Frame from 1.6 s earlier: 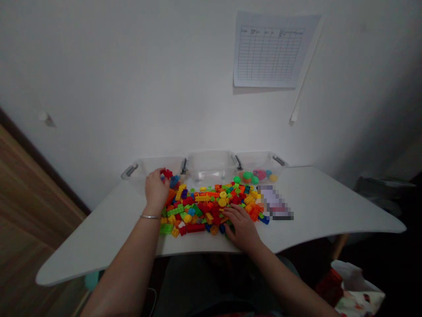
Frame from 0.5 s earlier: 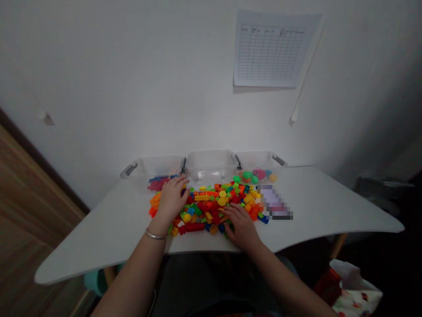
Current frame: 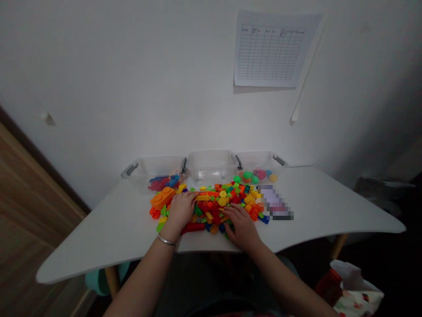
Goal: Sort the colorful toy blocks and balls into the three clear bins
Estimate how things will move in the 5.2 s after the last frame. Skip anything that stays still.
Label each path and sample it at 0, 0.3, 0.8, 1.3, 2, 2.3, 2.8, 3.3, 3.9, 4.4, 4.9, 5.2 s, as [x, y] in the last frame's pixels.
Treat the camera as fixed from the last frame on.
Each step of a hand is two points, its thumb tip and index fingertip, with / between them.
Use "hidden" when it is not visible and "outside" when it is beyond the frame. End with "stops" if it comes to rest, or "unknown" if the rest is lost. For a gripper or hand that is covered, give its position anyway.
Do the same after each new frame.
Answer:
long yellow block: [206, 195] [206, 195] [205, 196] [205, 195] [163, 174] [160, 174] [170, 172] hidden hidden hidden hidden hidden
large orange car-shaped block: [163, 197] [163, 197] [163, 197] [163, 197] [163, 197] [163, 197] [163, 197] [163, 197] [165, 197] [166, 197] [175, 187] [182, 179]
left hand: [196, 199]/[199, 195] [196, 200]/[198, 194] [197, 201]/[198, 195] [198, 198]/[200, 194] [165, 180]/[163, 180] [155, 175]/[154, 175] [151, 174]/[159, 170] [189, 194]/[190, 187] [161, 204]/[157, 196] [166, 203]/[160, 194] [166, 194]/[167, 190] [173, 185]/[178, 182]

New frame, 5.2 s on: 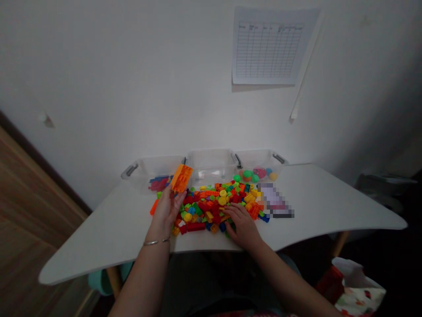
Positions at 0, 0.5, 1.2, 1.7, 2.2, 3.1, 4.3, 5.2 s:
large orange car-shaped block: [181, 179] [194, 162] [217, 172] stops
long red block: hidden hidden [214, 212] [214, 212] [214, 212] [210, 214] [160, 169] [168, 174]
left hand: [172, 186]/[177, 182] [184, 169]/[187, 165] [202, 214]/[204, 200] [203, 216]/[203, 204] [201, 215]/[202, 206] [204, 218]/[207, 207] [160, 177]/[156, 175] [203, 218]/[204, 207]
right hand: [228, 222]/[222, 212] [228, 222]/[221, 213] [228, 222]/[222, 212] [227, 222]/[221, 213] [218, 225]/[214, 217] [219, 222]/[216, 222] [222, 221]/[216, 215] [222, 222]/[215, 215]

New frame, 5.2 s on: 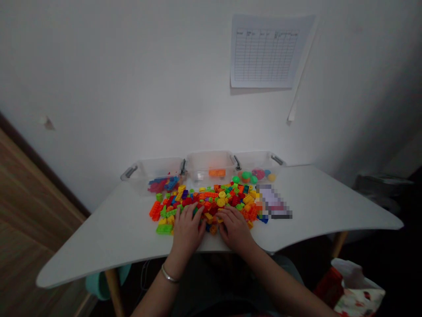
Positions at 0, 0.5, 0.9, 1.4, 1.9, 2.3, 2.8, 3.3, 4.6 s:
orange block: [255, 210] [255, 210] [257, 208] [255, 207] [261, 202] [240, 214] [209, 218] [203, 214] [159, 172]
left hand: [203, 219]/[204, 207] [200, 216]/[199, 204] [199, 216]/[197, 206] [199, 216]/[198, 207] [200, 216]/[199, 207] [202, 218]/[202, 208] [205, 223]/[208, 216] [199, 218]/[199, 213] [156, 174]/[157, 175]
right hand: [222, 222]/[215, 216] [222, 220]/[216, 214] [254, 206]/[255, 199] [253, 207]/[253, 199] [256, 199]/[257, 194] [235, 208]/[237, 212] [216, 221]/[213, 227] [213, 231]/[214, 217] [214, 228]/[213, 218]

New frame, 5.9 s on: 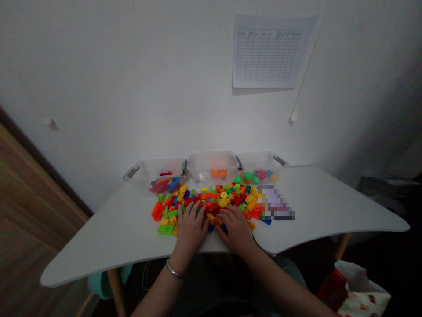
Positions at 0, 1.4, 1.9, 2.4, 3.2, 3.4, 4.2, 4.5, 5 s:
flat orange studded block: [247, 215] [241, 214] [223, 213] [211, 219] [166, 184] hidden hidden hidden hidden
left hand: [207, 218]/[206, 207] [206, 219]/[208, 211] [209, 221]/[209, 209] [203, 221]/[209, 215] [175, 182]/[174, 185] unknown
right hand: [218, 226]/[216, 217] [245, 212]/[245, 214] [232, 217]/[229, 218] [219, 224]/[217, 221] [216, 229]/[213, 227] stops

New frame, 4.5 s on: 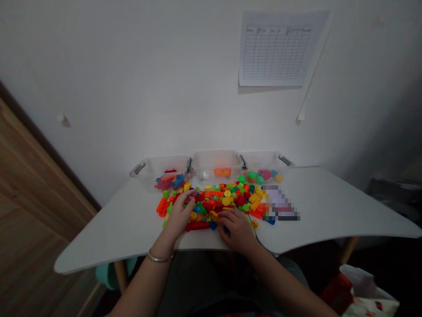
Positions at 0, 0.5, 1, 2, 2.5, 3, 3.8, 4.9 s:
green block with yellow wheels: [183, 208] [183, 208] [183, 208] [183, 208] [185, 207] [189, 198] [178, 188] [165, 169]
left hand: [193, 198]/[194, 191] [190, 217]/[190, 208] [181, 213]/[178, 205] [178, 210]/[177, 205] [180, 210]/[181, 199] [186, 205]/[184, 197] [182, 196]/[180, 195] [166, 173]/[169, 170]

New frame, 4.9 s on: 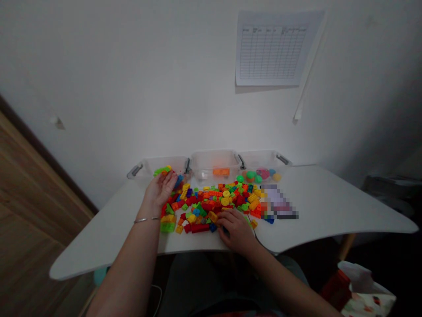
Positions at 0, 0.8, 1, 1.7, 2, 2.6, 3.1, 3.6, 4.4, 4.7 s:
green block with yellow wheels: [163, 171] [164, 182] stops
small yellow-orange block: [213, 216] [213, 216] [213, 216] [213, 216] [213, 217] [214, 215] [208, 216] [220, 188] [223, 173] [220, 179]
left hand: [163, 175]/[167, 171] [206, 211]/[205, 196] [205, 219]/[205, 205] [199, 215]/[196, 203] [201, 213]/[198, 201] [201, 214]/[198, 203] [204, 219]/[207, 207] [202, 215]/[200, 202] stops
right hand: [220, 228]/[216, 226] [220, 228]/[216, 226] [220, 227]/[216, 225] [219, 225]/[216, 217] [217, 221]/[212, 214] [220, 218]/[216, 212] [215, 219]/[209, 212] [222, 192]/[218, 189] [223, 166]/[223, 169] [228, 165]/[225, 162]

